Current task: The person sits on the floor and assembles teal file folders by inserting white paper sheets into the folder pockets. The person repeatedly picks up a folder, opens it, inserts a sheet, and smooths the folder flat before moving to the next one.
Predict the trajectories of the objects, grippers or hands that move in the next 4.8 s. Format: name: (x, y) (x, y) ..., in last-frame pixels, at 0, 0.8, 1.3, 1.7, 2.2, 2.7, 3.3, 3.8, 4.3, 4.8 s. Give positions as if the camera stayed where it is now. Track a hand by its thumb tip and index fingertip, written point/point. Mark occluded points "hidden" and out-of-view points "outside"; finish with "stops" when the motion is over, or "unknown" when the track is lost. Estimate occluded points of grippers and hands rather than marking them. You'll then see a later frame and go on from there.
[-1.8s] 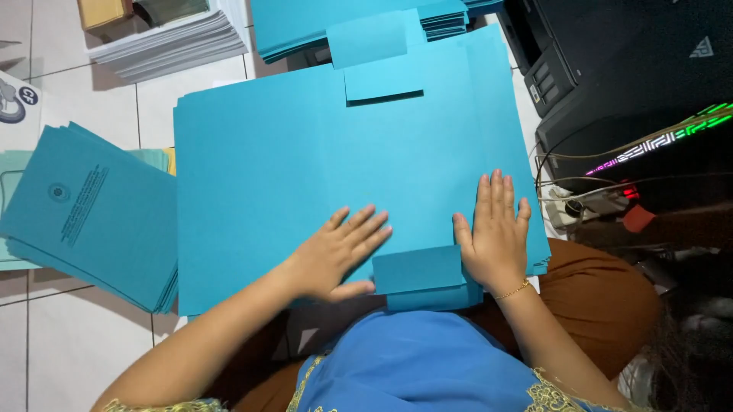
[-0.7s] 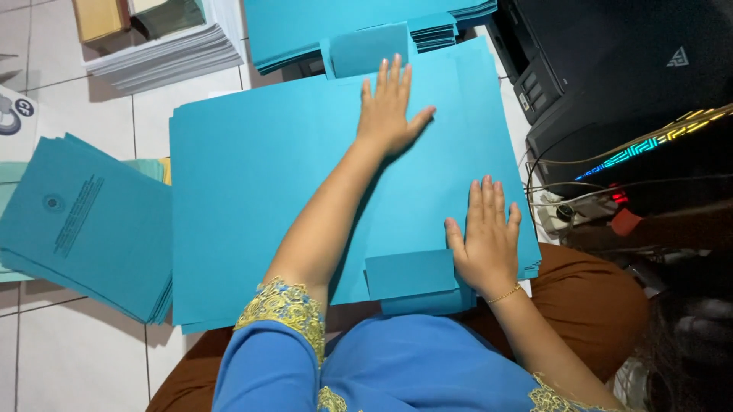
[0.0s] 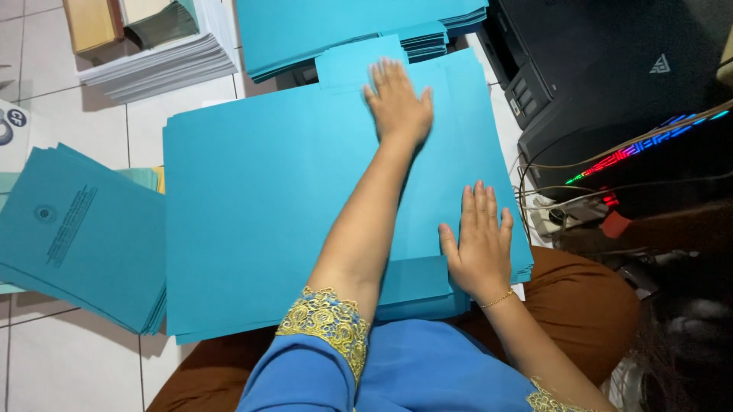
left hand: (427, 88)/(394, 61) (379, 81)/(335, 68) (337, 114)/(310, 83) (350, 259)/(316, 220) (347, 254)/(314, 219) (340, 249)/(315, 216) (337, 247)/(315, 216) (336, 248)/(315, 217) (335, 249)/(314, 217) (337, 254)/(313, 219)
right hand: (443, 226)/(467, 187) (443, 225)/(467, 187) (440, 226)/(465, 187) (413, 281)/(428, 214) (372, 330)/(359, 271) (371, 284)/(379, 238) (413, 259)/(438, 221) (428, 273)/(446, 235) (374, 290)/(379, 247) (422, 129)/(448, 96)

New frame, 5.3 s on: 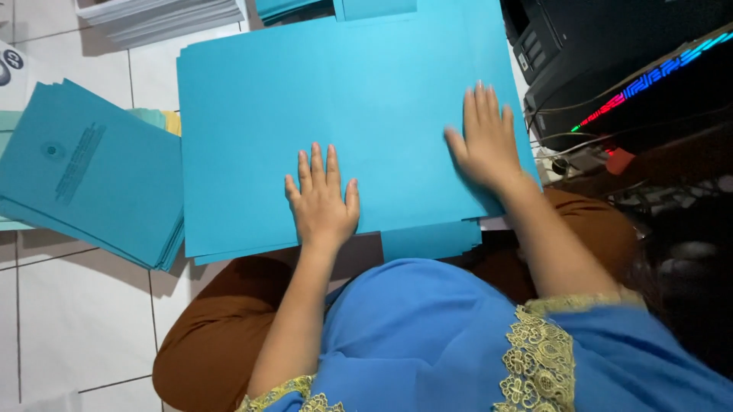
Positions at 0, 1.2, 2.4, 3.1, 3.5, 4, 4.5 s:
left hand: (354, 182)/(332, 149) (348, 49)/(323, 20) (385, 202)/(354, 166) (378, 129)/(346, 98) (454, 200)/(443, 160) (186, 189)/(166, 194) (209, 195)/(206, 194)
right hand: (445, 132)/(469, 93) (455, 192)/(473, 153) (457, 191)/(472, 153) (458, 191)/(473, 154) (457, 188)/(473, 152) (515, 149)/(535, 125) (504, 129)/(520, 118)

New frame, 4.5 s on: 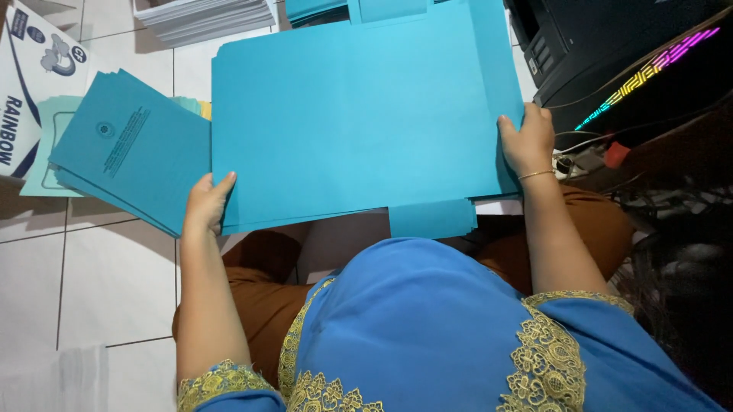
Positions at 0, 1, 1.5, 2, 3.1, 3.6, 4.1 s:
stack of unfolded teal folders: (364, 117) (370, 113) (347, 89) (348, 75) (362, 80) (364, 114) (367, 112)
left hand: (231, 172)/(228, 171) (201, 158)/(200, 140) (160, 176)/(116, 127) (218, 192)/(180, 157) (236, 204)/(219, 201) (237, 177)/(229, 164) (232, 213)/(219, 181)
right hand: (503, 120)/(519, 111) (549, 171)/(550, 183) (577, 147)/(591, 144) (544, 158)/(570, 124) (562, 147)/(552, 137) (515, 146)/(519, 133) (528, 160)/(526, 132)

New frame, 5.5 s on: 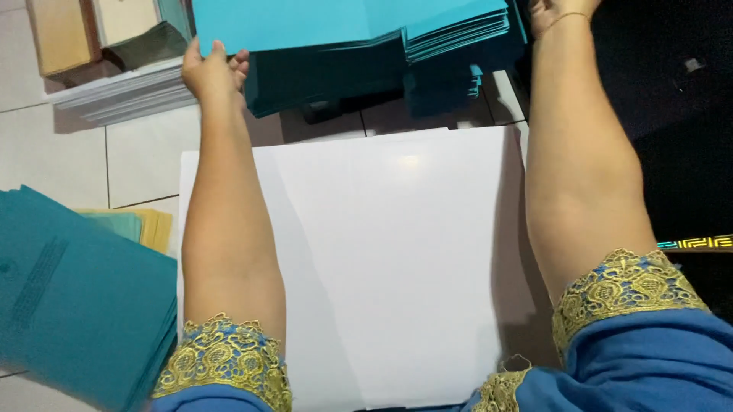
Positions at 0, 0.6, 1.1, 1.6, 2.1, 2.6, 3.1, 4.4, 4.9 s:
stack of unfolded teal folders: (357, 11) (379, 24) (384, 26) (375, 41) stops
teal folder with printed emblem: (74, 298) (74, 298) (74, 298) (74, 298) (74, 298) (74, 298) (79, 292) (180, 309) (409, 308)
large glossy white sheet stack: (361, 275) (361, 275) (361, 275) (361, 275) (372, 269) (541, 287) stops
left hand: (219, 47)/(199, 41) (256, 105)/(252, 100) (262, 95)/(250, 103) (208, 226)/(170, 204) (222, 357)/(213, 359) (124, 375)/(132, 370) (131, 380)/(106, 387) outside outside
right hand: outside (523, 43)/(522, 50) (544, 39)/(551, 39) (486, 274)/(490, 245) (530, 301)/(528, 278) (372, 320)/(376, 266) (176, 287)/(160, 266) outside/(387, 390) (535, 382)/(525, 357)

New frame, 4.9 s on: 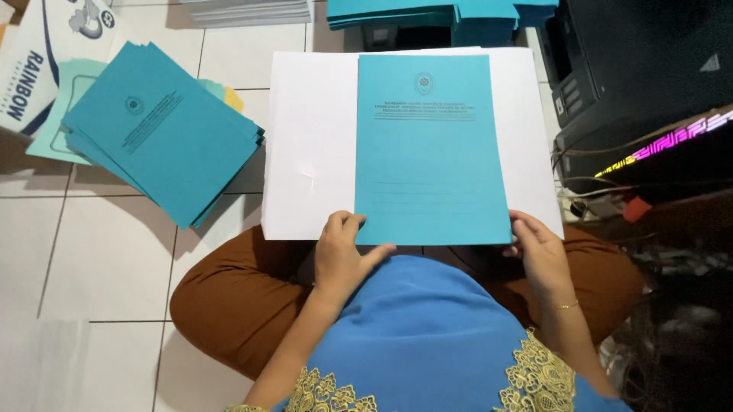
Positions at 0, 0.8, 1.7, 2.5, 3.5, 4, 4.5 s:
teal folder with printed emblem: (429, 149) (357, 144) (368, 149) (363, 149) (365, 145) (361, 147) (367, 149)
left hand: (390, 248)/(361, 220) (335, 231)/(337, 238) (390, 159)/(362, 123) (401, 140)/(367, 105) (401, 140)/(364, 106) (400, 137)/(363, 100) (392, 126)/(360, 97)
right hand: (516, 224)/(512, 213) (451, 242)/(471, 205) (527, 227)/(524, 215) (467, 93)/(501, 73) (473, 183)/(509, 160) (463, 58)/(494, 38) (473, 191)/(506, 166)

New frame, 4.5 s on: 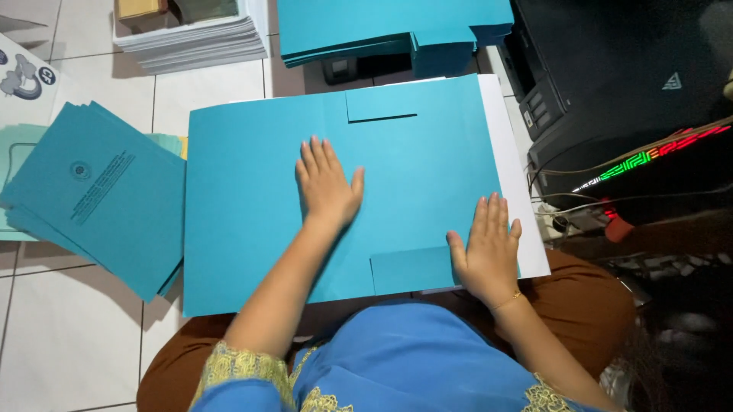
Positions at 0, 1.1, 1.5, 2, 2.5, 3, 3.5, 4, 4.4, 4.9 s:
left hand: (361, 169)/(324, 142) (341, 117)/(313, 94) (387, 261)/(382, 211) (365, 177)/(336, 146) (368, 257)/(343, 220) (369, 259)/(342, 220) (361, 255)/(343, 220) (361, 253)/(343, 219) (358, 254)/(342, 219) (423, 156)/(389, 124)
right hand: (451, 232)/(483, 201) (456, 230)/(488, 199) (453, 231)/(484, 200) (444, 237)/(484, 200) (389, 308)/(375, 248) (452, 291)/(449, 234) (389, 302)/(371, 245) (381, 285)/(391, 237) (438, 238)/(467, 203) (452, 233)/(490, 200)

